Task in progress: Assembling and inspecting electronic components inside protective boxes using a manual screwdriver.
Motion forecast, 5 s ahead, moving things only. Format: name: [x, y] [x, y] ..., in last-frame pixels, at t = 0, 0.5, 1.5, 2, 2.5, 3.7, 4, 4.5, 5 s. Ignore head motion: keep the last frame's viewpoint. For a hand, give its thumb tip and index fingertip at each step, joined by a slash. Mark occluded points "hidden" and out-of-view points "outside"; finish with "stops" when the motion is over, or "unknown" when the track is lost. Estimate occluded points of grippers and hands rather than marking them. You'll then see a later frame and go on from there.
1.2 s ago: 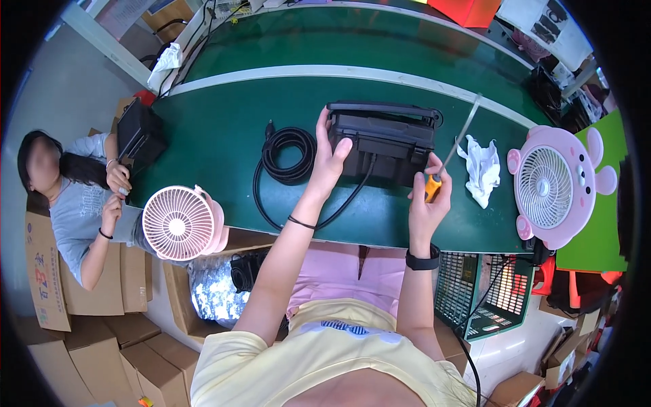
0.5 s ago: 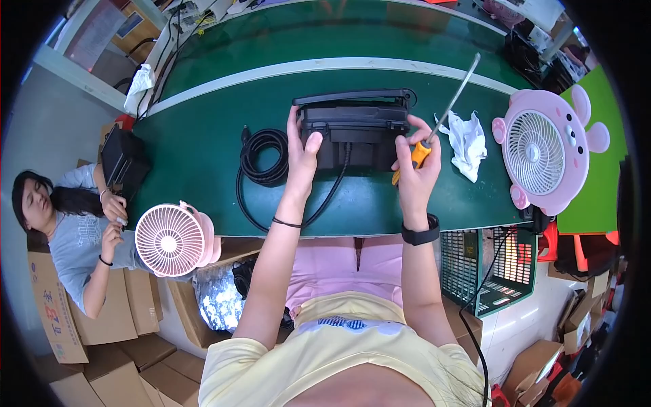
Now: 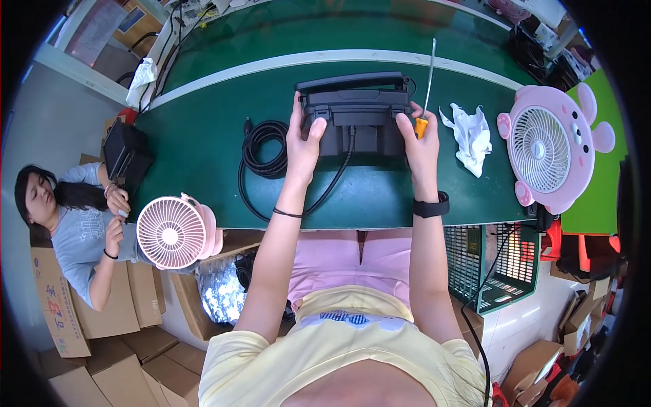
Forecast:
black protective box with power cord: [356, 117] [354, 111] [354, 107] [350, 103] [351, 107] [353, 98] [347, 101] stops
orange-handled screwdriver: [424, 110] [422, 108] [421, 114] [378, 121] [385, 128] [392, 127] [413, 172] [400, 162] [395, 170]
left hand: [324, 116]/[297, 93] [327, 116]/[299, 94] [370, 109]/[368, 68] [363, 113]/[359, 97] [348, 153]/[351, 128] [350, 107]/[356, 93] [336, 104]/[344, 85] [336, 110]/[346, 91] [336, 112]/[351, 93]
right hand: [396, 115]/[414, 116] [395, 112]/[411, 117] [401, 116]/[409, 125] [379, 135]/[388, 132] [378, 144]/[384, 139] [388, 140]/[394, 128] [414, 183]/[416, 167] [402, 177]/[405, 157] [397, 172]/[382, 165]

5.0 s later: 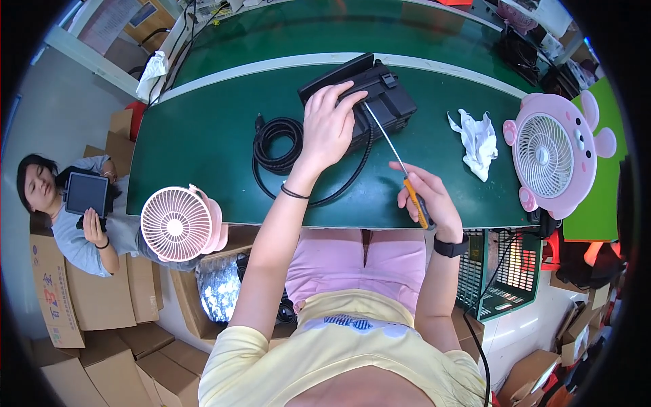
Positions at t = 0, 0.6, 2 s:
black protective box with power cord: [359, 102] [359, 104] [353, 123]
orange-handled screwdriver: [404, 171] [392, 179] [462, 184]
left hand: [348, 112]/[363, 94] [344, 112]/[360, 95] [319, 163]/[346, 152]
right hand: [406, 173]/[391, 166] [393, 193]/[384, 177] [448, 188]/[444, 181]

